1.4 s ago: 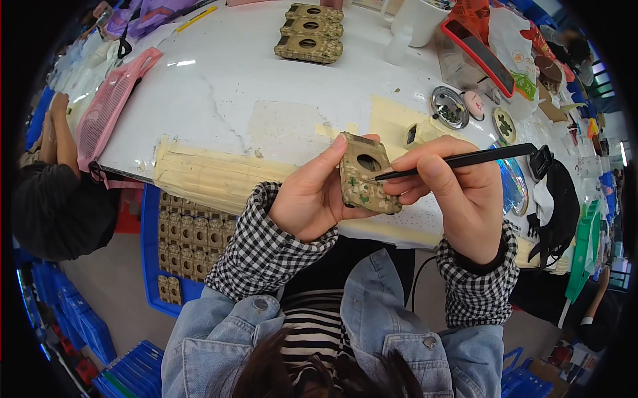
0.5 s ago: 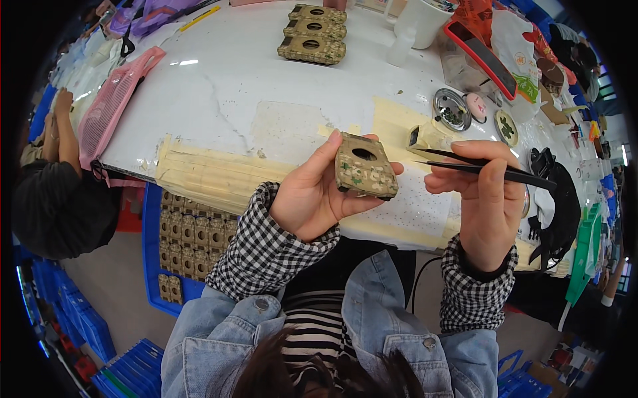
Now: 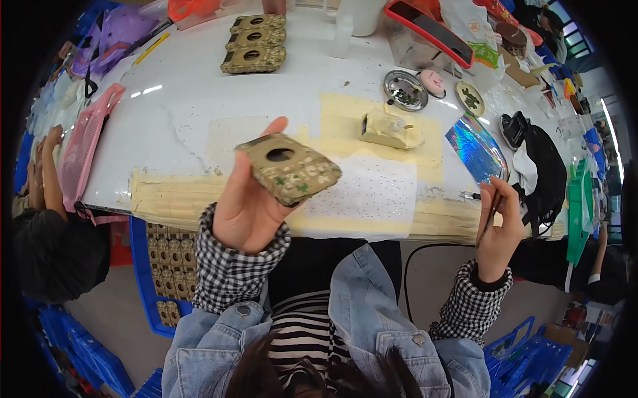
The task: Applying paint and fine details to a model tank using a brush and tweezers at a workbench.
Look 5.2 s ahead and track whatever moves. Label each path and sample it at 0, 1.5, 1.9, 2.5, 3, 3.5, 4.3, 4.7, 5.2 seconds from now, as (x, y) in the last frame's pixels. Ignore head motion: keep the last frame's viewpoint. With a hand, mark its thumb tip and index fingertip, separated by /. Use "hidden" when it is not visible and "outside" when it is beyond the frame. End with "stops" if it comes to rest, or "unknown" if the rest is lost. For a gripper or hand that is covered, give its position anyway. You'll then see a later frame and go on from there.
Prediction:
camouflage model tank hull: (288, 167) (202, 174) stops
black tweezers: (490, 213) (468, 209) stops
white Hello Kitty mug: (361, 14) (359, 2) outside (261, 300) (269, 313) (277, 304) (290, 291) (314, 291) (337, 320)
shiny metal mug lid: hidden outside (348, 15) (259, 327) (264, 341) (294, 364) (285, 344) (310, 371) (441, 391)
left hand: (231, 153)/(282, 126) (141, 218)/(116, 198) (149, 249)/(129, 212) (255, 335)/(256, 311) (245, 327)/(268, 317) (264, 322)/(274, 323) (266, 311)/(291, 301) (288, 319)/(281, 320) (294, 328)/(275, 325)
right hand: (489, 195)/(494, 182) outside unknown

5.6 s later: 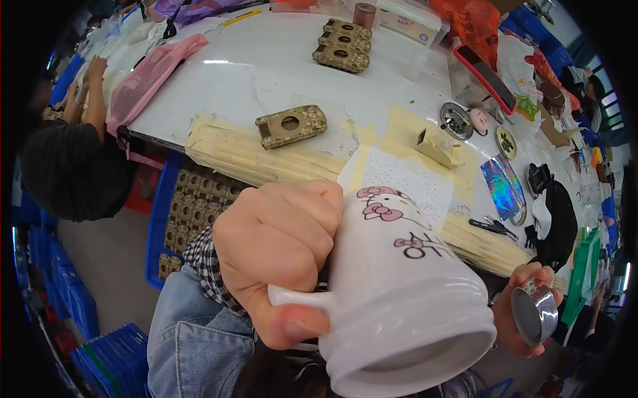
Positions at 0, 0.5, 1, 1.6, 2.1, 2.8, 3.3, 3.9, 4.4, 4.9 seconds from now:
white Hello Kitty mug: (401, 284) (414, 299) (436, 301) (490, 285) (493, 289) (498, 297) (513, 290) (509, 285) (514, 283) (478, 292)
shiny metal mug lid: (534, 314) (547, 319) (550, 316) hidden hidden hidden hidden hidden hidden (549, 304)
left hand: (329, 336)/(287, 285) outside/(277, 332) outside/(266, 365) (323, 301)/(255, 335) (331, 288)/(246, 339) (322, 301)/(236, 357) (318, 294)/(205, 348) (317, 366)/(210, 337) outside/(234, 335) outside/(266, 350)
right hand: (536, 359)/(557, 290) (553, 340)/(562, 310) (554, 334)/(557, 301) (552, 331)/(554, 298) stops

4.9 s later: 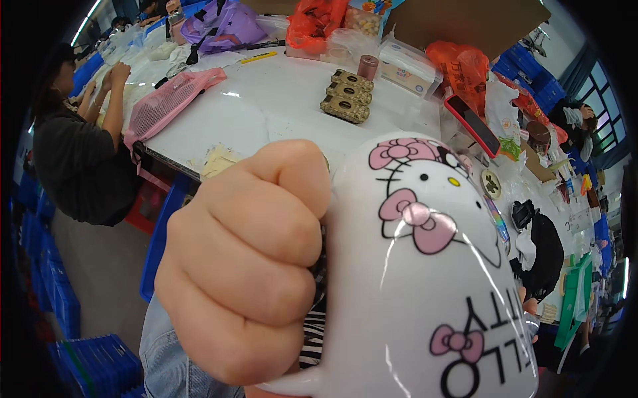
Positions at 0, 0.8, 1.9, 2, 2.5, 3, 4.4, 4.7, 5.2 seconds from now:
white Hello Kitty mug: (427, 269) (385, 302) (387, 309) (382, 313) (389, 299) (394, 292) (385, 49) (407, 68) (407, 77)
shiny metal mug lid: (531, 324) (432, 296) (426, 311) (425, 319) (427, 304) hidden (393, 20) (413, 43) (415, 56)
left hand: outside/(293, 316) (391, 273)/(400, 288) (396, 288)/(372, 303) (396, 292)/(371, 305) (393, 286)/(390, 297) (401, 292)/(398, 295) (373, 25)/(376, 44) (396, 46)/(401, 62) (393, 60)/(398, 72)
right hand: (536, 339)/(529, 310) (402, 335)/(412, 285) (410, 356)/(409, 299) (406, 359)/(409, 298) (391, 323)/(417, 273) (386, 325)/(398, 284) (506, 258)/(508, 242) (506, 274)/(503, 270) (502, 271)/(499, 267)

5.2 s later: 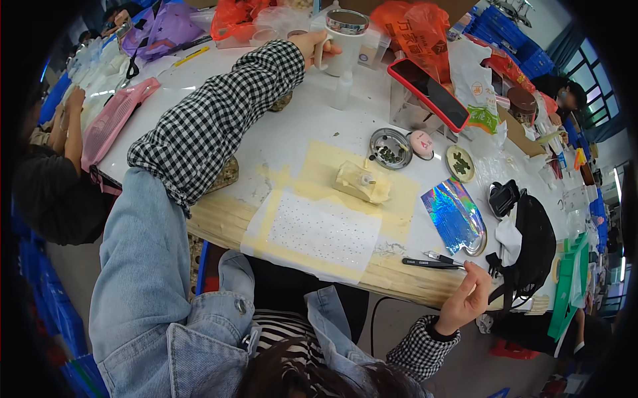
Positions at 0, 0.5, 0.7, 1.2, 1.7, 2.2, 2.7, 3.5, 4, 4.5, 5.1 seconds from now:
camouflage model tank hull: (226, 173) (226, 173) (226, 173) (226, 173) (211, 174) (198, 166) (215, 169) (237, 181) (276, 179) (285, 181) (291, 185)
black tweezers: (430, 264) (430, 264) (430, 264) (425, 259) (453, 265) (451, 291) (446, 303) (450, 292) (417, 235) (391, 210) (401, 232)
left hand: (324, 30)/(333, 43) (292, 41)/(290, 46) (221, 96)/(233, 93) (213, 210)/(191, 149) (210, 200)/(195, 160) (162, 193)/(200, 147) (184, 155)/(243, 138) (204, 156)/(261, 146) (242, 162)/(285, 156) (250, 161)/(294, 158) (255, 163)/(297, 158)
right hand: (472, 272)/(469, 266) (453, 268)/(456, 255) (450, 268)/(454, 253) (440, 267)/(442, 256) (458, 270)/(463, 261) (460, 278)/(457, 263) (456, 312)/(461, 271) (461, 269)/(450, 266) (418, 202)/(424, 201) (387, 188)/(394, 175) (402, 197)/(406, 186)

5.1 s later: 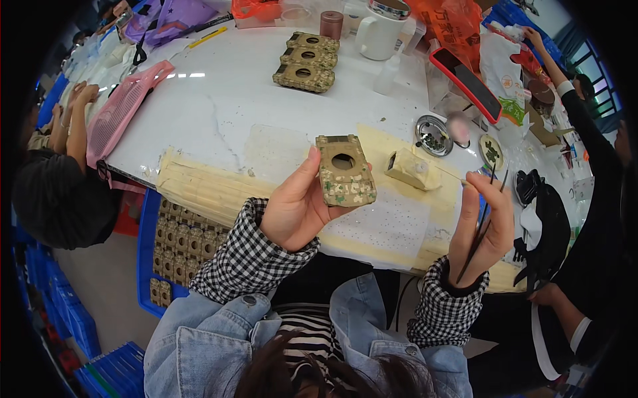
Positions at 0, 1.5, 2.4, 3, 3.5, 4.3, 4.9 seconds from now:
camouflage model tank hull: (345, 171) (355, 179) (337, 180) (333, 179) stops
black tweezers: (481, 225) (432, 204) (472, 218) (449, 235) stops
thin wooden applicator stick: (451, 173) (386, 180) (432, 169) stops
left hand: (309, 148)/(351, 143) (318, 152)/(355, 142) (304, 151)/(343, 140) (300, 147)/(345, 139) (295, 150)/(348, 151) stops
right hand: (464, 188)/(471, 178) (408, 178)/(402, 173) (463, 186)/(468, 161) (427, 229)/(428, 224) (421, 226)/(423, 224) (419, 226)/(422, 225) (425, 224)/(427, 227)

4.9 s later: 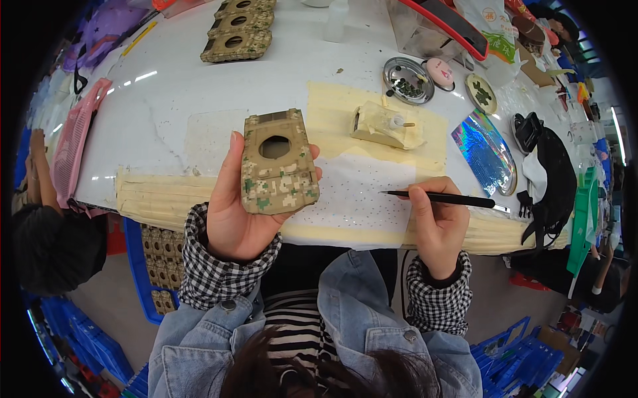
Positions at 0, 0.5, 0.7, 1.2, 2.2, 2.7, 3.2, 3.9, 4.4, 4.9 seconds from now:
camouflage model tank hull: (278, 161) (277, 161) (277, 161) (300, 160) (317, 163) (317, 163) (317, 163) (310, 156) (313, 158) hidden
black tweezers: (440, 197) (439, 197) (441, 198) (463, 196) (433, 210) (427, 216) (426, 216) (424, 194) (422, 197) (424, 200)
left hand: (227, 139)/(292, 125) (228, 138)/(291, 122) (229, 138)/(290, 122) (248, 137)/(304, 123) (264, 132)/(320, 121) (265, 133)/(322, 122) (266, 132)/(323, 123) (260, 133)/(315, 118) (261, 133)/(315, 118) unknown
right hand: (411, 191)/(413, 193) (411, 192)/(412, 193) (414, 192)/(414, 193) (435, 184)/(434, 185) (358, 207)/(367, 190) (352, 213)/(364, 191) (350, 215)/(362, 192) (348, 190)/(356, 171) (347, 192)/(355, 173) (345, 198)/(355, 176)

